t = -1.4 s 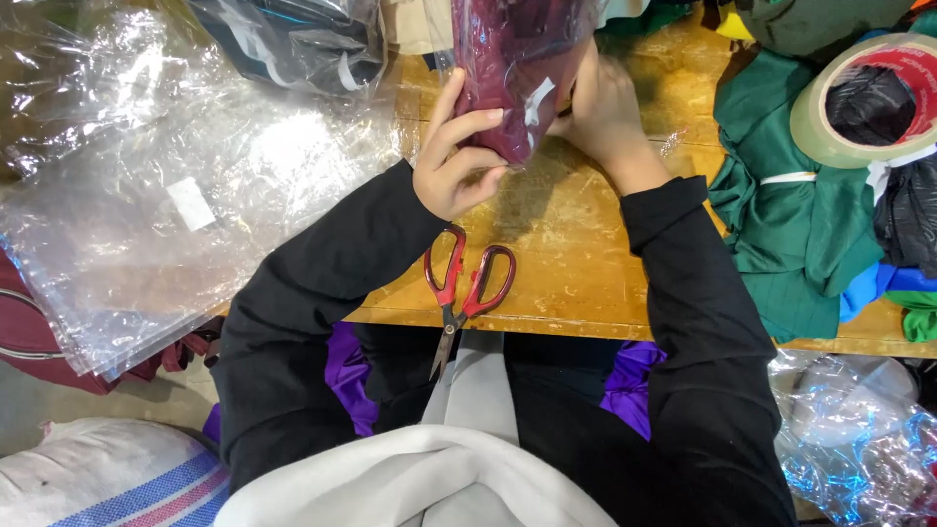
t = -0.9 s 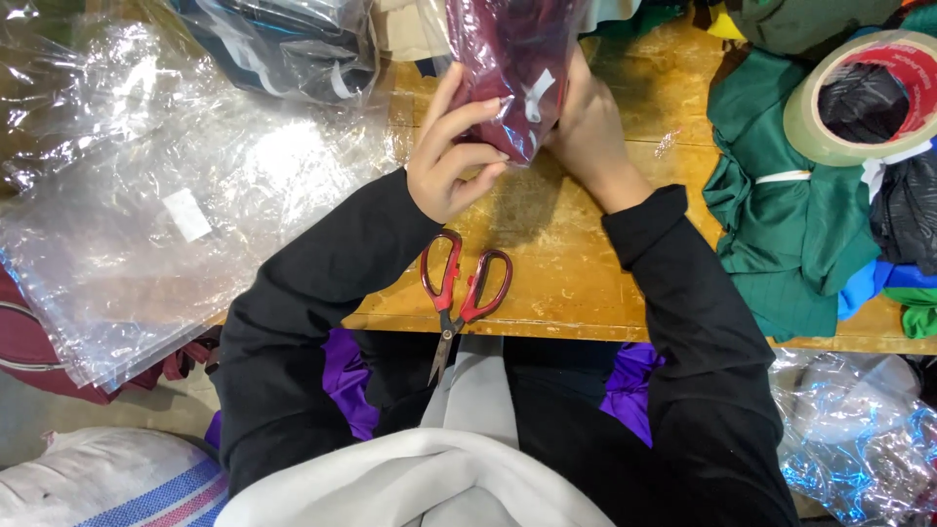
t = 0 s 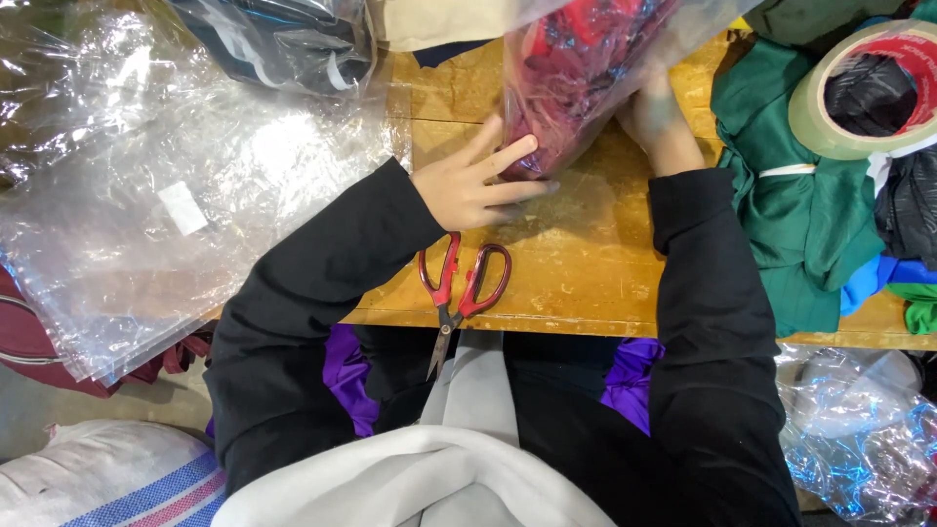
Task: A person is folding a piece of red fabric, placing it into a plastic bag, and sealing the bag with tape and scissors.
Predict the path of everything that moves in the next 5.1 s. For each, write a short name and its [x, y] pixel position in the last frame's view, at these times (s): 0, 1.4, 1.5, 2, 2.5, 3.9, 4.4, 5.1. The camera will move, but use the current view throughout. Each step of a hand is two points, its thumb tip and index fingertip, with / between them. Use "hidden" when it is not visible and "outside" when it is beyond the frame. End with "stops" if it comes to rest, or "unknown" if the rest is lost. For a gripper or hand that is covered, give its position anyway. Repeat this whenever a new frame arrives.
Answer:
clear plastic bag with maroon and red fabric: [583, 73] [509, 88] [510, 88] [515, 96] [513, 101] [504, 100] [502, 103] [487, 101]
left hand: [533, 205]/[528, 199] [462, 113]/[470, 65] [459, 112]/[472, 64] [464, 125]/[487, 86] [462, 129]/[487, 94] [455, 138]/[479, 101] [440, 142]/[442, 88] [437, 142]/[432, 90]
right hand: [563, 88]/[561, 57] [546, 174]/[551, 177] [541, 176]/[530, 169] [527, 196]/[510, 182] [525, 201]/[520, 189] [572, 155]/[563, 125] [565, 160]/[557, 129] [570, 159]/[556, 123]

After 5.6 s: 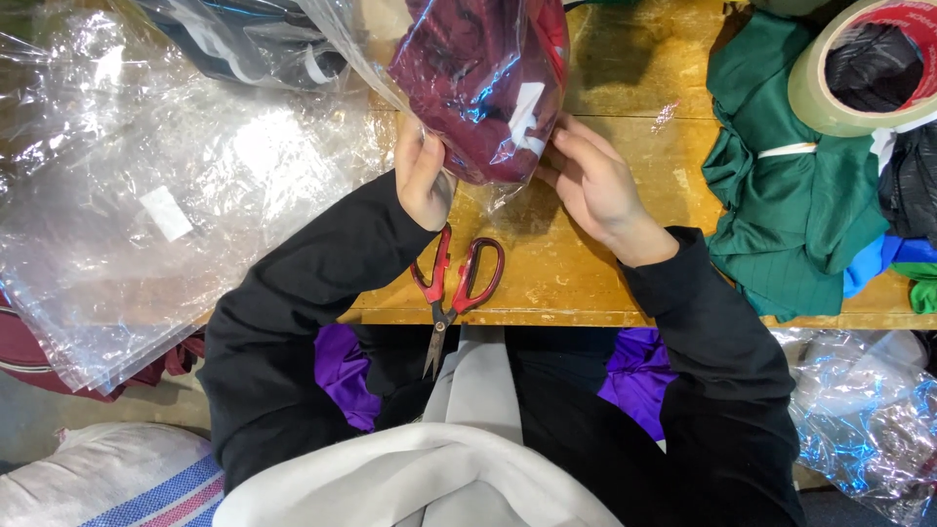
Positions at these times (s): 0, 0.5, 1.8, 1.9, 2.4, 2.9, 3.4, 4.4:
clear plastic bag with maroon and red fabric: [476, 85] [482, 85] [515, 92] [524, 93] [536, 124] [548, 118] [539, 129] [556, 116]
left hand: [426, 130]/[418, 73] [418, 118]/[447, 93] [453, 87]/[442, 34] [461, 98]/[480, 26] [465, 67]/[490, 42] [501, 103]/[502, 94] [496, 95]/[508, 106] [485, 203]/[458, 162]
right hand: [555, 133]/[534, 104] [549, 138]/[550, 114] [576, 137]/[585, 60] [583, 154]/[595, 52] [615, 77]/[606, 72] [647, 64]/[651, 65] [629, 60]/[595, 78] [639, 93]/[701, 81]

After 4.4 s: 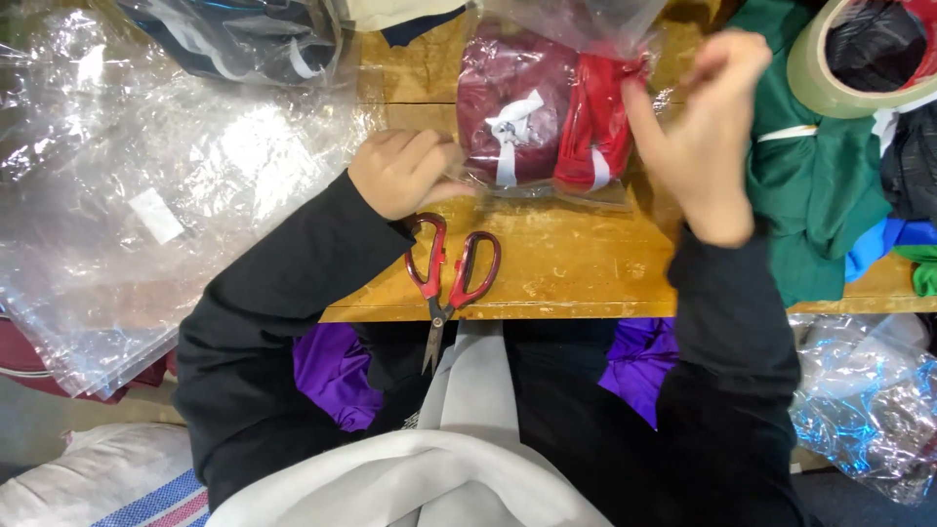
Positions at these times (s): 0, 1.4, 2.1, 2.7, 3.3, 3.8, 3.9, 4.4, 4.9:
roll of clear packing tape: [867, 47] [867, 47] [867, 47] [867, 47] [866, 49] [763, 77] [746, 83] [699, 104] [700, 104]
left hand: [480, 198]/[452, 155] [465, 180]/[446, 176] [458, 161]/[465, 162] [457, 151]/[461, 150] [450, 146]/[461, 150] [443, 138]/[457, 133] [431, 142]/[454, 141] [462, 170]/[456, 159] [449, 157]/[457, 159]
right hand: [635, 79]/[699, 65] [617, 195]/[621, 194] [639, 173]/[622, 172] [644, 148]/[641, 144] [815, 94]/[831, 60] [761, 147]/[760, 128] [745, 151]/[757, 137] [700, 165]/[705, 134] [713, 119]/[710, 128]

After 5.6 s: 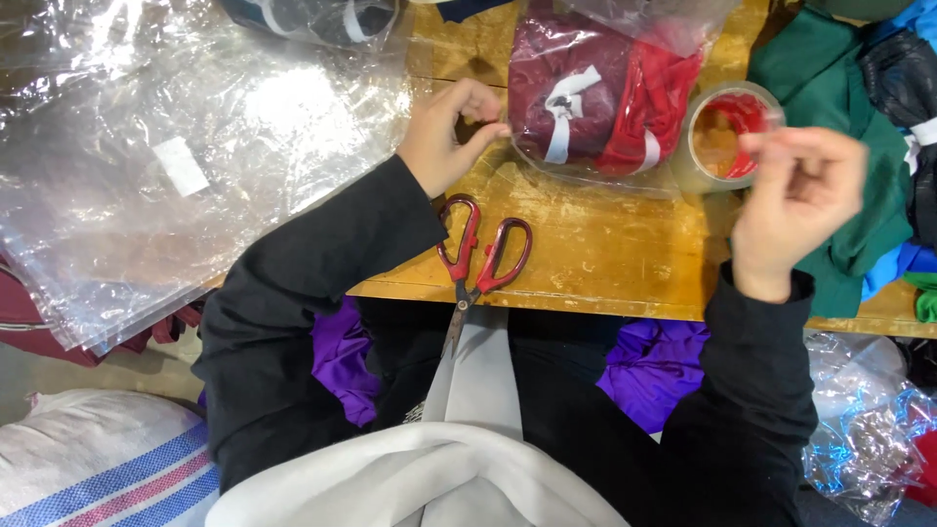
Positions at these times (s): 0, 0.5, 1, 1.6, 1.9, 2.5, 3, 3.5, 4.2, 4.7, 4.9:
small piece of clear tape: [739, 143] [544, 165] [503, 162] [496, 178] [490, 175] [493, 141] [491, 138] [491, 134] [490, 134] [498, 132] [504, 125]
left hand: [509, 126]/[494, 116] [501, 133]/[483, 124] [483, 180]/[503, 124] [496, 181]/[487, 173] [482, 180]/[465, 176] [464, 174]/[469, 119] [491, 146]/[475, 111] [489, 144]/[471, 112] [487, 140]/[478, 106] [490, 127]/[489, 109] [497, 119]/[496, 106]
right hand: [781, 131]/[789, 140] [554, 165]/[554, 155] [514, 188]/[516, 170] [502, 187]/[504, 163] [501, 191]/[509, 157] [505, 139]/[539, 95] [504, 131]/[537, 99] [505, 126]/[538, 98] [504, 128]/[539, 97] [498, 142]/[537, 99] [509, 145]/[534, 101]

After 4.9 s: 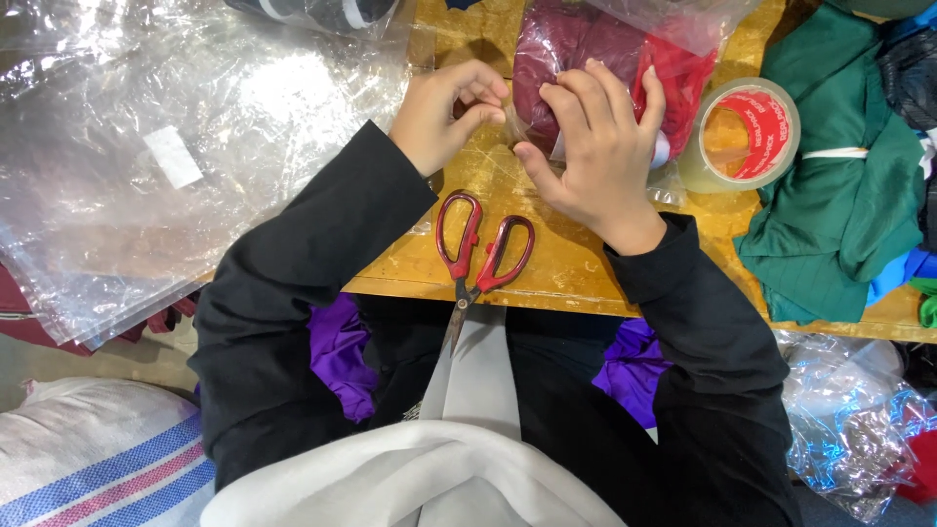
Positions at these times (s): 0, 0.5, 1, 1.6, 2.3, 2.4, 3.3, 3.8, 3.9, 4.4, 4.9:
clear plastic bag with maroon and red fabric: [612, 85] [612, 79] [612, 79] [614, 77] [615, 88] [615, 88] [608, 83] [593, 88] [595, 89] [595, 87] [588, 84]
left hand: [506, 113]/[505, 100] [514, 105]/[505, 83] [506, 99]/[489, 98] [518, 107]/[517, 92] [513, 154]/[511, 100] [515, 151]/[505, 109] [572, 195]/[643, 109] [571, 153]/[604, 126] [563, 129]/[601, 127] [576, 135]/[600, 124] [622, 176]/[634, 166]
right hand: [520, 142]/[545, 95] [538, 145]/[544, 96] [535, 147]/[543, 95] [534, 148]/[544, 97] [594, 147]/[581, 72] [625, 145]/[596, 80] [623, 205]/[662, 176] [633, 189]/[634, 186] [639, 185]/[635, 183] [636, 184]/[636, 183] [647, 177]/[639, 182]

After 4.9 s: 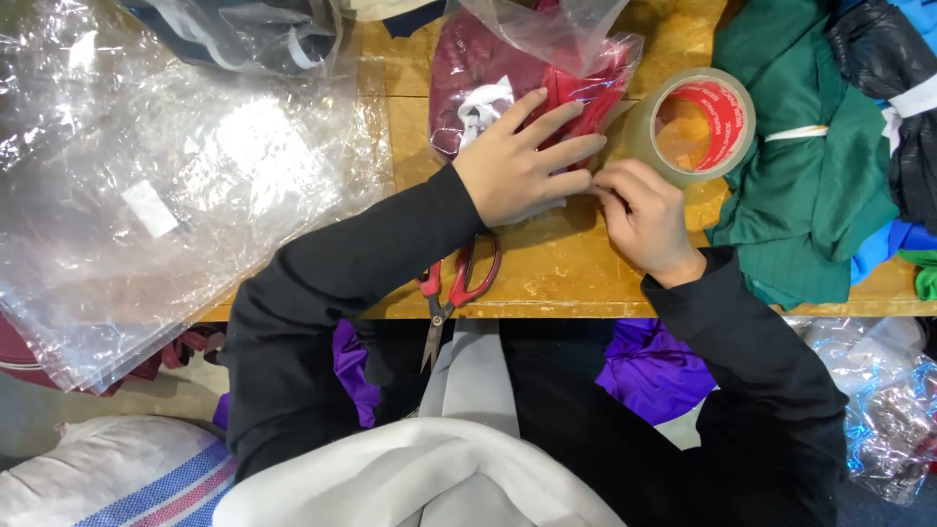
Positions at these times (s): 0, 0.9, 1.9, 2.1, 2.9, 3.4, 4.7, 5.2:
small piece of clear tape: hidden hidden [612, 177] [600, 180] [579, 182] [577, 170] [590, 149] [589, 147]
left hand: [576, 181]/[584, 170] [582, 163]/[586, 170] [573, 156]/[583, 149] [565, 155]/[573, 154] [566, 159]/[566, 157] [575, 153]/[565, 159] [568, 157]/[566, 161] [563, 161]/[575, 153]
right hand: [600, 179]/[593, 185] [679, 164]/[706, 135] [622, 174]/[638, 171] [604, 182]/[623, 179] [589, 200]/[593, 171] [582, 184]/[591, 149] [588, 163]/[603, 130] [591, 150]/[601, 146]

